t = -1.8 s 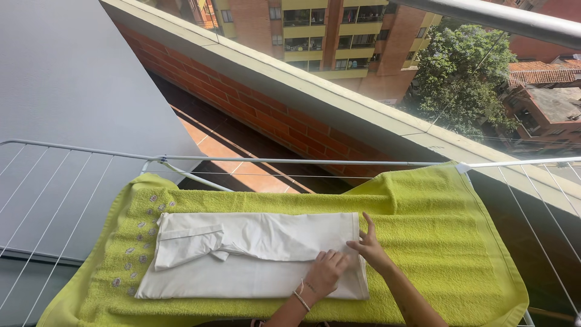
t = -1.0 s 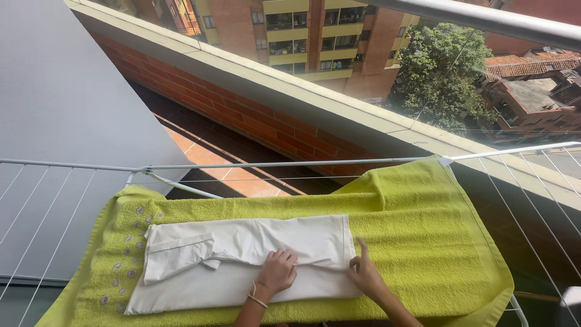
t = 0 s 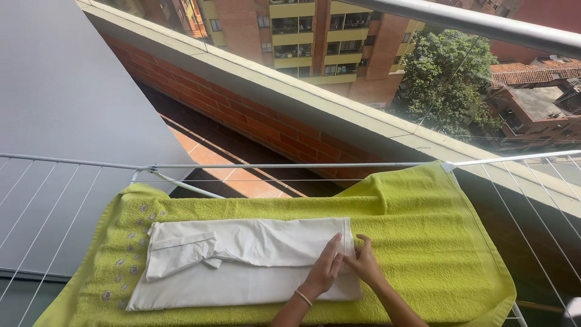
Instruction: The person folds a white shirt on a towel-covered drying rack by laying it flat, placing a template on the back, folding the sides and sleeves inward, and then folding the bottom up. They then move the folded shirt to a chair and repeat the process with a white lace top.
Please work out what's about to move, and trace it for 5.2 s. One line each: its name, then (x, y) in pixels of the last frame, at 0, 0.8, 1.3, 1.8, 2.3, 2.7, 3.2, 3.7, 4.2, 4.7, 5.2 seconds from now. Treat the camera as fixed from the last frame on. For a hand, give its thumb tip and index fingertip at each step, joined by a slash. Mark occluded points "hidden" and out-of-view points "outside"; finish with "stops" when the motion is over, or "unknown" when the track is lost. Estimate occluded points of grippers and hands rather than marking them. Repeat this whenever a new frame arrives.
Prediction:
white T-shirt with black print: (247, 263) (246, 264) (181, 266) (191, 263) (192, 261) (211, 266) (205, 266) (249, 244) (277, 248) (288, 235) (283, 199)
left hand: (342, 254)/(341, 234) (208, 246)/(193, 230) (133, 242)/(142, 234) (121, 243)/(141, 234) (176, 226)/(173, 215) (208, 223)/(204, 223) (195, 224)/(181, 227) (218, 222)/(217, 230) (237, 250)/(249, 231) (244, 242)/(253, 224) (236, 198)/(243, 186)
right hand: (341, 255)/(355, 236) (320, 251)/(324, 242) (179, 246)/(193, 219) (141, 270)/(153, 240) (163, 277)/(156, 265) (254, 275)/(261, 270) (251, 278)/(259, 265) (256, 265)/(279, 245) (306, 250)/(329, 227) (320, 250)/(322, 224) (329, 200)/(323, 198)

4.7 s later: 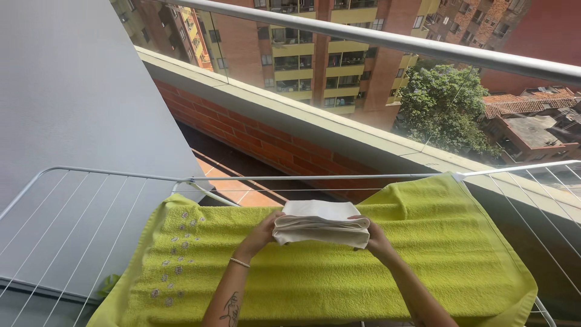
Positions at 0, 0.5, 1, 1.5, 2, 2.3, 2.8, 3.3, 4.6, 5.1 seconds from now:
white T-shirt with black print: (321, 225) (318, 191) (298, 231) (316, 259) (314, 252) (313, 250) (309, 249) stops
left hand: (284, 230)/(290, 216) (280, 190)/(286, 179) (281, 162)/(281, 170) (287, 198)/(285, 203) (279, 207)/(276, 213) (275, 202)/(273, 209) (315, 242)/(312, 226) (280, 236)/(275, 220) (301, 264)/(295, 244) (274, 278)/(272, 261)
right hand: (351, 238)/(350, 216) (359, 191)/(353, 189) (359, 200)/(349, 194) (350, 203)/(347, 204) (331, 201)/(330, 202) (332, 200)/(338, 204) (313, 241)/(310, 225) (332, 234)/(338, 219) (319, 264)/(320, 243) (351, 267)/(356, 250)

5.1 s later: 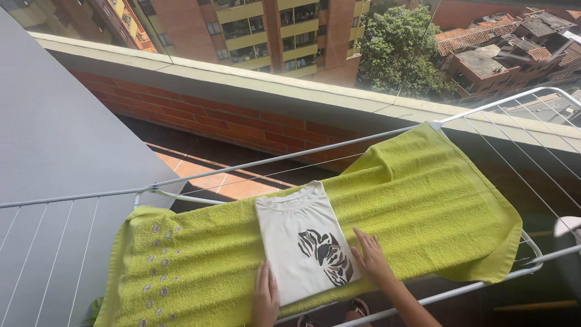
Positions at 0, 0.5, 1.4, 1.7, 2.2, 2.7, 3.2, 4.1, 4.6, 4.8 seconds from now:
white T-shirt with black print: (304, 243) (307, 243) (310, 241) (308, 242) (288, 254) (257, 247) stops
white folding template sheet: hidden hidden hidden hidden hidden hidden hidden (338, 179) (379, 224) (374, 228)
left hand: (274, 278)/(268, 260) (277, 299)/(284, 309) (311, 287)/(312, 290) (301, 286)/(304, 289) (248, 290)/(252, 300) (204, 251)/(208, 253) (199, 257)/(209, 256) (196, 259)/(202, 255) (195, 250)/(188, 245) (222, 224)/(217, 220)
right hand: (351, 248)/(352, 228) (323, 195)/(321, 194) (286, 194)/(283, 200) (290, 192)/(288, 200) (291, 199)/(285, 206) (285, 209)/(283, 209) (287, 207)/(286, 209) (369, 147)/(367, 146) (366, 172)/(362, 173) (362, 177)/(356, 178)

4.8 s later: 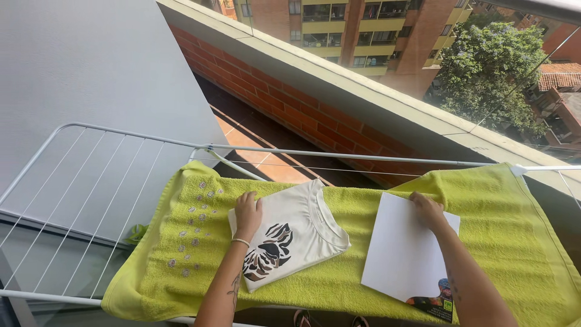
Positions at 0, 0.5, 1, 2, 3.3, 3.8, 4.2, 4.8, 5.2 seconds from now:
white T-shirt with black print: (289, 233) (293, 231) (290, 234) (412, 219) outside outside outside outside outside
left hand: (261, 197)/(258, 192) (298, 191)/(295, 190) (308, 197)/(302, 187) (402, 199)/(408, 181) outside outside outside outside outside
right hand: (415, 198)/(408, 197) (361, 233)/(362, 234) (333, 245)/(348, 232) (465, 233)/(466, 220) outside outside outside outside outside

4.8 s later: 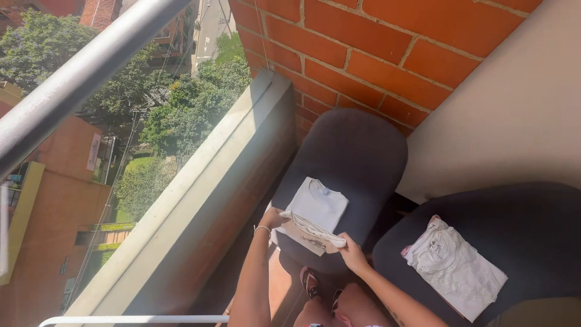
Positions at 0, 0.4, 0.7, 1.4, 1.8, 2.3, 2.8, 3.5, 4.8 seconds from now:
white T-shirt with black print: (309, 233) (307, 225) (311, 219) (306, 207) (307, 213) (307, 217) (306, 218) (314, 219) (314, 219)
white lace top: (456, 269) (456, 269) (456, 269) (456, 269) (456, 269) (456, 269) (456, 269) (456, 269) (440, 269)
left hand: (291, 218)/(283, 221) (294, 206)/(290, 208) (301, 192)/(300, 192) (277, 214)/(267, 210) (274, 221)/(271, 219) (272, 225)/(272, 221) (268, 221)/(270, 219) (271, 244)/(272, 232) (432, 274)/(429, 266)
right hand: (337, 245)/(335, 241) (334, 229)/(333, 225) (336, 215)/(336, 213) (326, 238)/(326, 236) (313, 253)/(313, 250) (311, 252)/(313, 254) (310, 253)/(315, 254) (325, 270)/(321, 266) (469, 323)/(463, 317)

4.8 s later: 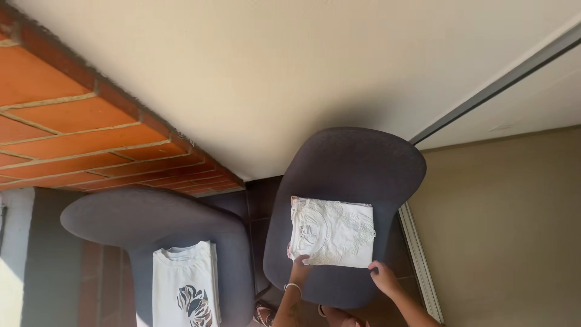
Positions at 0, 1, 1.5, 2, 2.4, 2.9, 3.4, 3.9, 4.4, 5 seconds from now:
white lace top: (332, 233) (368, 268) outside outside outside outside outside outside hidden hidden
left hand: (314, 263)/(312, 253) outside/(385, 315) outside outside outside outside outside outside unknown
right hand: (373, 271)/(367, 269) (384, 271)/(367, 278) outside outside outside outside outside outside outside unknown

